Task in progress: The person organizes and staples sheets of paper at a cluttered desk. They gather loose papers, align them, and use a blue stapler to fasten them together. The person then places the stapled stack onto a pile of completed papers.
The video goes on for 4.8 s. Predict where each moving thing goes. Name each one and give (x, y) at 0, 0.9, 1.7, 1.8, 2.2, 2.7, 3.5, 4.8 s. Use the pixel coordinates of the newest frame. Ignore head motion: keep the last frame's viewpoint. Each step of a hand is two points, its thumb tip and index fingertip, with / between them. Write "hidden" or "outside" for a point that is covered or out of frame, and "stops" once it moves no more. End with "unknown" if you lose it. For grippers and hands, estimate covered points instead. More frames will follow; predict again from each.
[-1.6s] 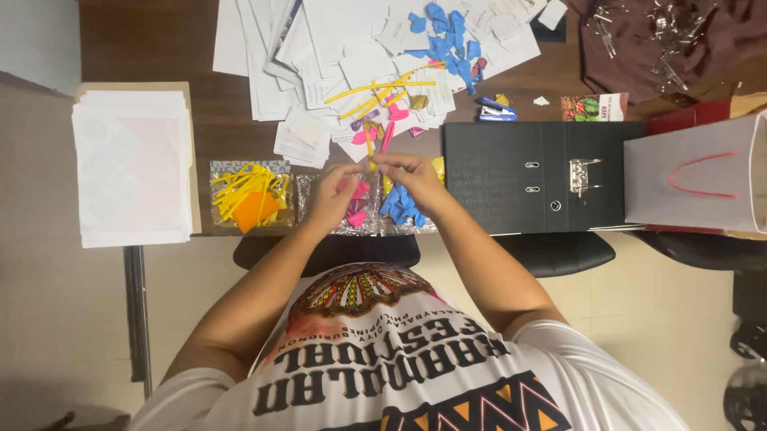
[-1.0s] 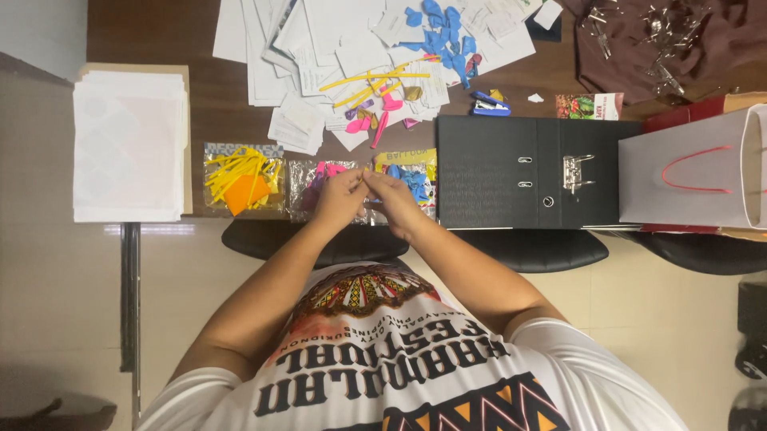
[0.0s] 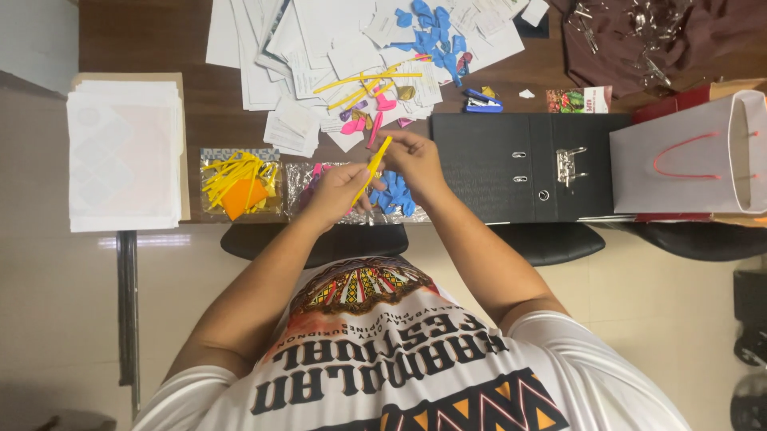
long yellow balloon: (373, 168) (238, 192) (190, 171) (189, 166) (196, 161) (194, 161) hidden hidden
left hand: (366, 172)/(382, 168) (231, 199)/(236, 211) (170, 187)/(176, 181) (168, 182)/(171, 174) (178, 181)/(180, 172) (173, 190)/(175, 182) (282, 189)/(290, 181) (365, 154)/(369, 145)
right hand: (386, 145)/(379, 135) (265, 166)/(261, 163) (211, 157)/(210, 157) (212, 153)/(212, 151) (207, 142)/(213, 144) (218, 138)/(217, 130) (332, 187)/(333, 186) (403, 111)/(401, 102)

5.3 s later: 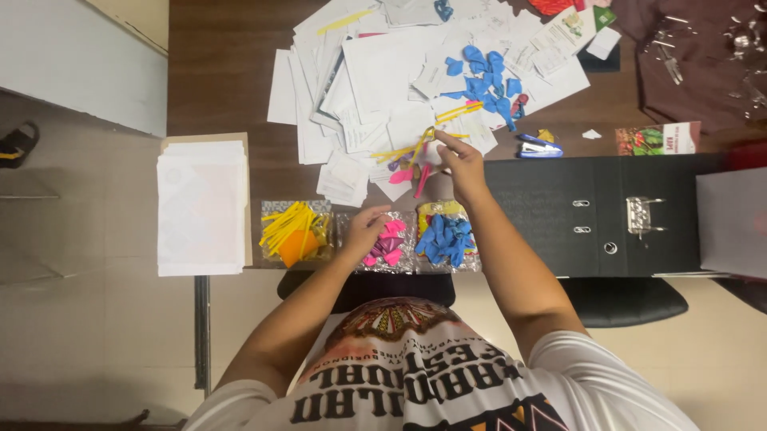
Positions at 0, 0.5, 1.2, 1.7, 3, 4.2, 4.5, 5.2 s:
long yellow balloon: (419, 146) (401, 231) (409, 248) (407, 257) (363, 243) (316, 189) hidden hidden
left hand: (385, 219)/(389, 208) (403, 237)/(410, 230) (394, 295)/(417, 299) (414, 303)/(418, 313) (341, 290)/(356, 280) (265, 213)/(269, 212) (304, 213)/(311, 209) (430, 255)/(436, 250)
right hand: (439, 151)/(436, 134) (409, 270)/(400, 256) (417, 286)/(418, 270) (425, 306)/(424, 285) (343, 261)/(341, 263) (313, 195)/(324, 187) (357, 219)/(365, 210) (509, 271)/(513, 261)

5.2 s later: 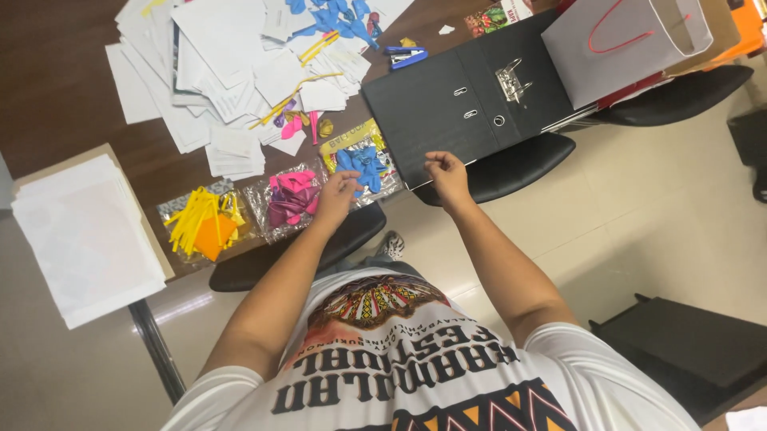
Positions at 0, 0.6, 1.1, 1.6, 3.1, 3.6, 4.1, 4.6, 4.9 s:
white paper sheet with faint printed table: (224, 36) (224, 36) (224, 36) (235, 41) (344, 118) (329, 89) (341, 65) stops
long white paper sheets: hidden hidden hidden hidden outside outside (232, 24) outside outside
left hand: (355, 181)/(359, 175) (337, 162)/(340, 156) (273, 136)/(271, 130) (226, 94)/(219, 101) (320, 135)/(316, 134) (283, 104)/(284, 103) (237, 64)/(229, 71) (206, 11)/(200, 14) (156, 6)/(126, 1)
right hand: (427, 163)/(427, 154) (404, 136)/(399, 130) (315, 118)/(310, 116) (291, 94)/(283, 89) (373, 100)/(374, 106) (348, 70)/(346, 66) (356, 50)/(356, 45) (358, 53)/(358, 47) (362, 54)/(360, 47)

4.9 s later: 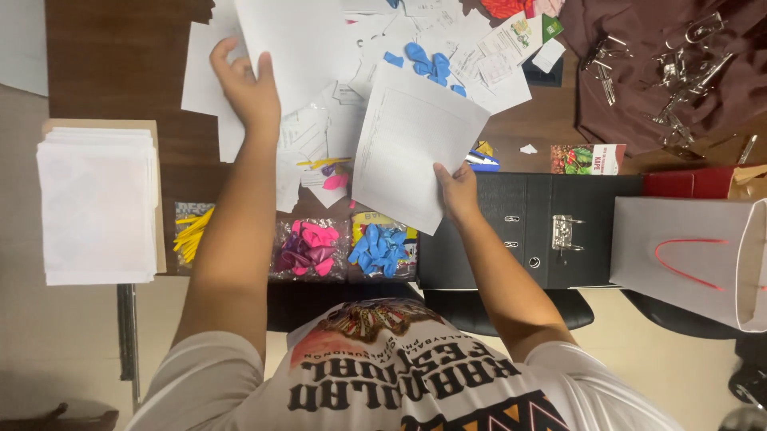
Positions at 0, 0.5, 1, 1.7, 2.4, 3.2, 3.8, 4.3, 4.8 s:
white paper sheet with faint printed table: (415, 146) (411, 169) (412, 189) (403, 197) (399, 227) (380, 241) (356, 240) (391, 249) (481, 210)
long white paper sheets: (292, 42) (308, 144) (314, 152) (371, 187) (383, 244) (375, 255) (353, 253) (387, 261) (478, 219)
left hand: (267, 58)/(241, 45) (302, 193)/(298, 184) (313, 217)/(308, 206) (358, 252)/(361, 237) (330, 246)/(349, 240) (320, 243)/(330, 234) (314, 239)/(309, 217) (311, 245)/(345, 224) (428, 265)/(425, 256)
right hand: (436, 165)/(438, 156) (433, 187)/(433, 180) (436, 211)/(430, 200) (426, 202)/(428, 188) (424, 229)/(425, 217) (414, 238)/(414, 224) (403, 238)/(398, 222) (421, 250)/(425, 229) (483, 238)/(471, 226)

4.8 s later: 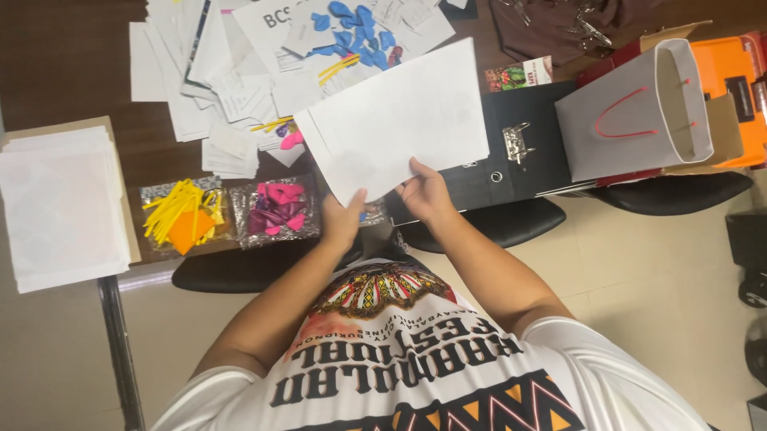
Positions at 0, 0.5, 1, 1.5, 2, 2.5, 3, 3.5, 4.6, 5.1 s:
white paper sheet with faint printed table: (399, 122) (420, 129) (415, 140) (417, 108) (428, 132) (417, 151) (388, 130) (332, 115) (316, 34) (300, 34)
long white paper sheets: (393, 125) (416, 130) (414, 141) (416, 109) (426, 133) (417, 152) (387, 131) (331, 116) (311, 34) (295, 34)
blue stapler: (417, 91) (417, 91) (417, 91) (417, 91) (417, 91) (417, 91) (417, 91) (417, 91) (417, 61) (452, 80)
left hand: (367, 192)/(364, 188) (359, 164)/(354, 159) (374, 181)/(365, 174) (367, 167)/(345, 156) (389, 152)/(382, 166) (386, 167)/(382, 170) (370, 176)/(374, 169) (335, 170)/(341, 171) (338, 93)/(337, 89) (331, 100)/(334, 93)
right hand: (416, 157)/(403, 151) (462, 148)/(465, 128) (461, 157)/(466, 147) (464, 159)/(466, 146) (465, 161)/(483, 142) (442, 163)/(444, 153) (442, 148)/(435, 129) (406, 103)/(400, 93) (418, 81)/(421, 60) (464, 71)/(444, 78)

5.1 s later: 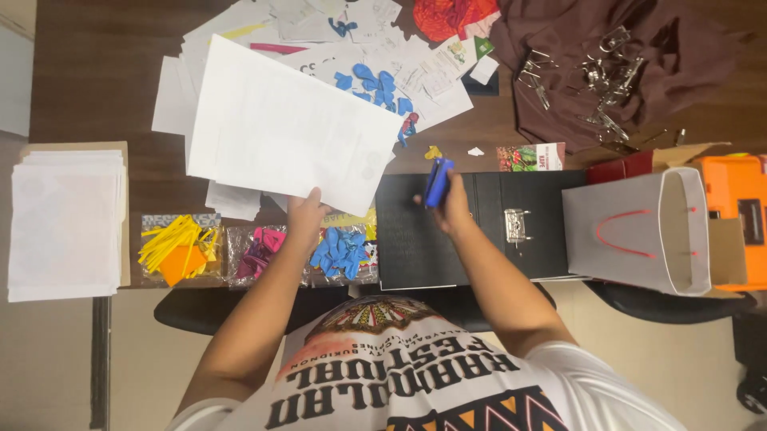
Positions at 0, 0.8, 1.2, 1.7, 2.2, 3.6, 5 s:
white paper sheet with faint printed table: (295, 126) (305, 181) (308, 197) (309, 205) (297, 197) (246, 239) (195, 305)
long white paper sheets: (290, 126) (295, 179) (298, 194) (297, 203) (285, 196) (237, 241) (195, 309)
blue stapler: (437, 183) (406, 306) (396, 316) (383, 326) (391, 320) (420, 260) (420, 260)
left hand: (318, 187)/(322, 179) (330, 255)/(339, 246) (334, 266)/(348, 259) (325, 274)/(338, 269) (319, 264)/(333, 263) (281, 295)/(287, 281) (152, 316)/(158, 302)
right hand: (453, 170)/(434, 172) (409, 289)/(394, 269) (395, 297)/(383, 283) (381, 305)/(370, 292) (383, 334)/(379, 293) (318, 269)/(317, 251) (262, 295)/(263, 265)

